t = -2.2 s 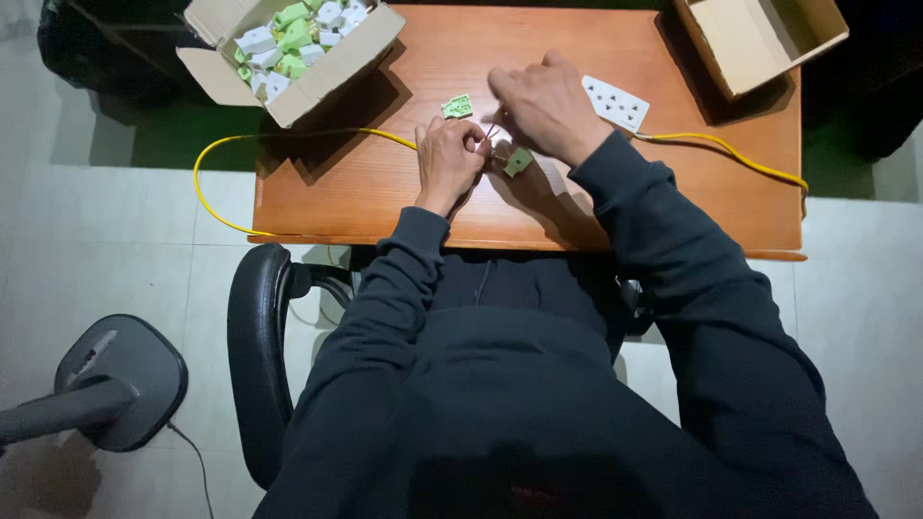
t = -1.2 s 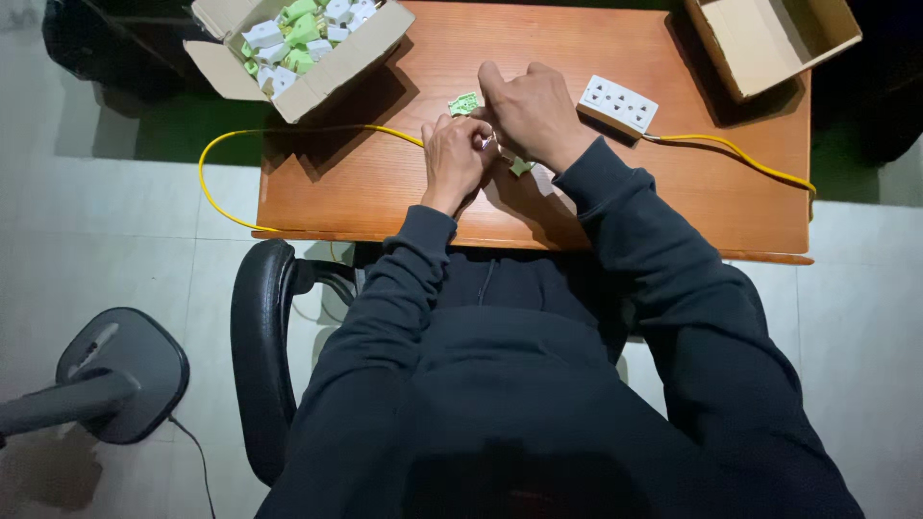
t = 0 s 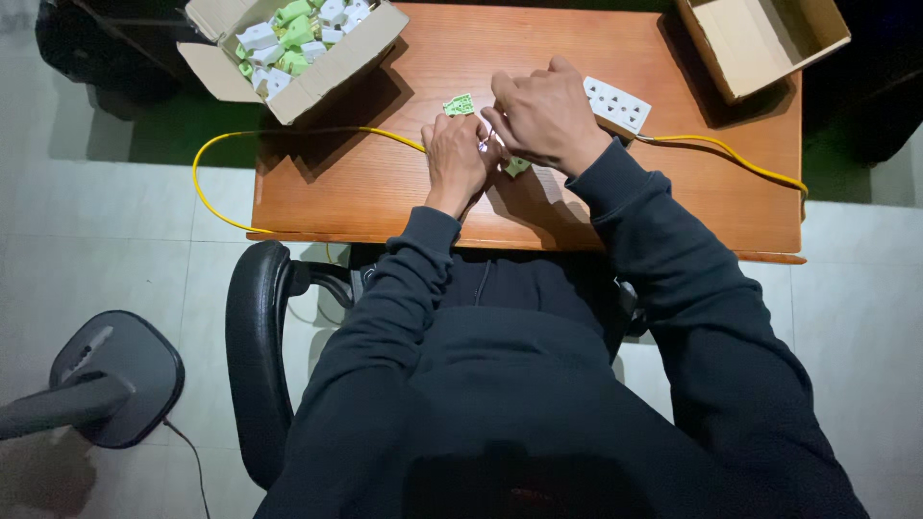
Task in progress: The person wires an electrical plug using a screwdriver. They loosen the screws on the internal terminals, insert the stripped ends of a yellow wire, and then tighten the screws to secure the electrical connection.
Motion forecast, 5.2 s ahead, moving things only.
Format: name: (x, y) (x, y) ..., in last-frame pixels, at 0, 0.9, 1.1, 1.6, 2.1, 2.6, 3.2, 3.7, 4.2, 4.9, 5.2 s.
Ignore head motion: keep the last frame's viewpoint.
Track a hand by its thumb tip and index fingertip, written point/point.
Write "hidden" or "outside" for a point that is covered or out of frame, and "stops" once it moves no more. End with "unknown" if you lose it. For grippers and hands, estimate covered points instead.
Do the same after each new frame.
red and yellow screwdriver: (493, 130) (501, 127) (512, 98) stops
green plug base half: (457, 105) (457, 105) (457, 105) (457, 105) (457, 108) (481, 151) stops
yellow cable: (362, 128) (362, 130) (361, 130) (358, 129) (333, 133) (356, 133) stops
left hand: (489, 137)/(482, 143) (501, 136)/(481, 143) (510, 155)/(484, 133) (480, 144)/(479, 137) (448, 119)/(450, 114) (477, 144)/(475, 137) (481, 156)/(477, 147) stops
right hand: (484, 106)/(515, 103) (516, 118)/(508, 101) (514, 83)/(524, 81) (535, 86)/(541, 96) (462, 110)/(462, 100) (500, 151)/(482, 124) (495, 136)/(506, 144) (500, 141)/(506, 138) (498, 158)/(503, 151) (497, 143)/(505, 152) (494, 140)/(506, 152)

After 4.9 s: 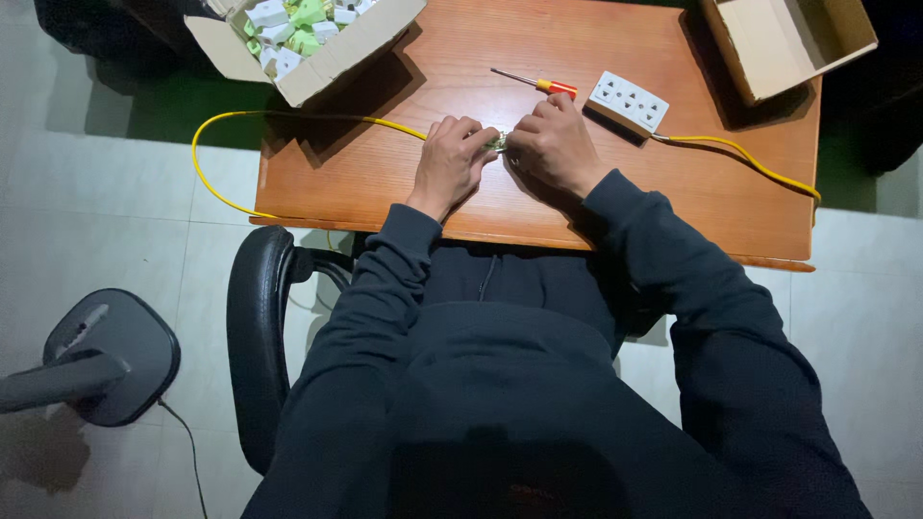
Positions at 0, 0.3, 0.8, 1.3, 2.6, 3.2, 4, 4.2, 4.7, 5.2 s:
green plug cover half: hidden hidden (531, 154) (506, 139) (490, 141) (499, 137) (500, 143) (503, 142) (498, 139) (497, 125)
left hand: (494, 153)/(494, 138) (494, 152)/(494, 138) (495, 153)/(495, 137) (492, 154)/(496, 134) (493, 156)/(491, 133) (492, 153)/(488, 139) (486, 151)/(501, 141) (487, 152)/(496, 148) (503, 155)/(500, 136) (494, 130)/(494, 128)
right hand: (510, 135)/(517, 145) (506, 131)/(518, 145) (557, 156)/(528, 143) (528, 142)/(516, 129) (503, 150)/(503, 139) (518, 132)/(512, 128) (507, 143)/(508, 136) (504, 155)/(505, 125) (505, 149)/(509, 125) (554, 109)/(545, 97)

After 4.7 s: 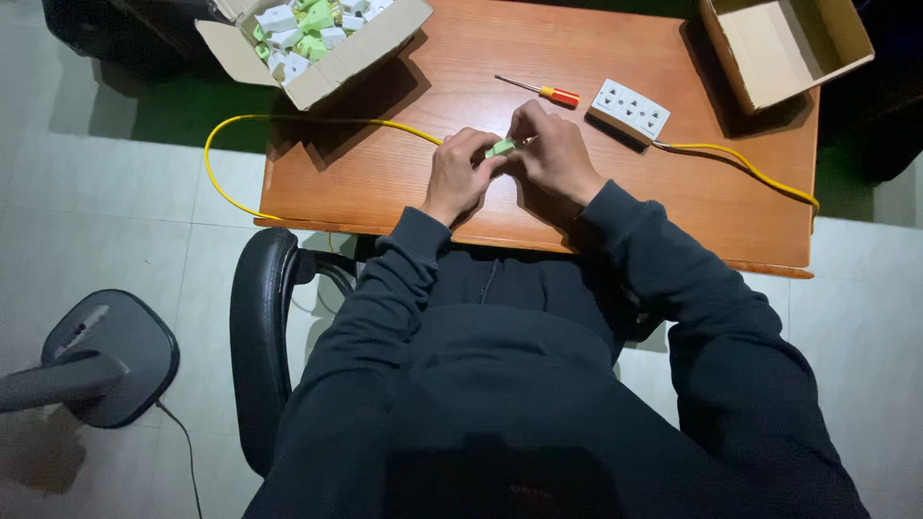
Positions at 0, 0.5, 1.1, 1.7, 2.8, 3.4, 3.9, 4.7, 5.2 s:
green plug base half: (500, 150) (498, 136) (517, 136) (516, 132) (512, 129) (514, 128) (515, 128) (502, 129) (505, 126)
green plug cover half: (500, 146) (499, 131) (517, 140) (516, 136) (511, 134) stops
yellow cable: (379, 121) (386, 120) (399, 129) (396, 131) (398, 131) (395, 133) stops
left hand: (505, 161)/(502, 142) (496, 137)/(497, 134) (520, 147)/(516, 135) (517, 140)/(513, 122) (512, 139)/(517, 129) (515, 141)/(512, 127) (516, 141)/(512, 122) (505, 137)/(507, 129) (510, 136)/(508, 127)
right hand: (507, 155)/(511, 132) (556, 116)/(547, 105) (534, 142)/(541, 136) (519, 134)/(516, 131) (520, 129)/(518, 121) (515, 140)/(517, 130) (515, 144)/(518, 128) (529, 132)/(522, 106) (535, 113)/(535, 83)

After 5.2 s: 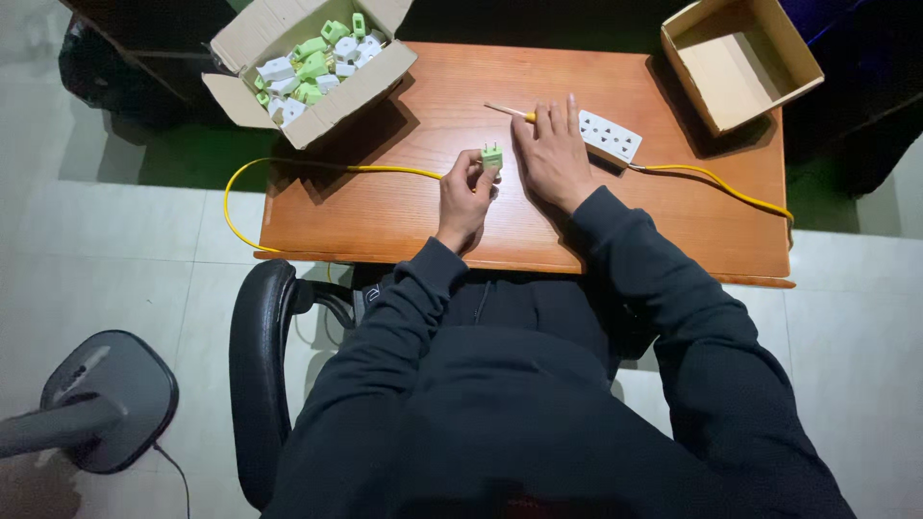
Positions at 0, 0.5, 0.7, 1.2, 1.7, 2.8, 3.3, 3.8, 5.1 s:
red and yellow screwdriver: (526, 115) (518, 133) (521, 147) (509, 165) (512, 170) (519, 166) (518, 167) (517, 164) (514, 173)
green plug base half: (490, 157) (473, 148) (472, 148) (482, 155) stops
green plug cover half: (493, 160) (478, 148) (476, 148) (486, 155) stops
left hand: (496, 166)/(493, 158) (483, 158)/(473, 152) stops
right hand: (518, 144)/(516, 117) (544, 137)/(528, 136) (540, 150)/(531, 153) (522, 166)/(509, 173) (514, 180)/(523, 176) (511, 174)/(537, 164) (507, 181)/(529, 162) (515, 172)/(533, 161) (512, 180)/(530, 179)

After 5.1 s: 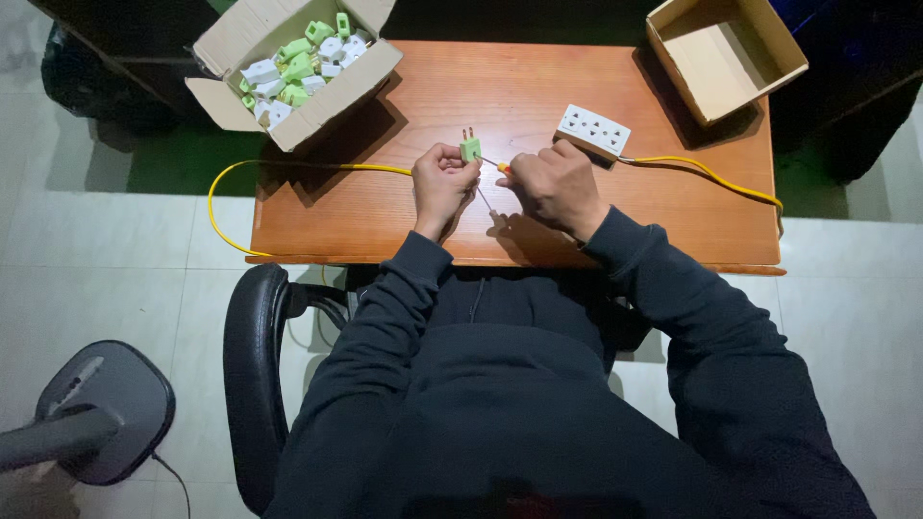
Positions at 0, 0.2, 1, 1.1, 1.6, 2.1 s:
right hand: (502, 176)/(520, 175) (503, 167)/(517, 161) (513, 162)/(532, 157) (507, 173)/(533, 173) (510, 165)/(525, 156) (507, 168)/(529, 162)

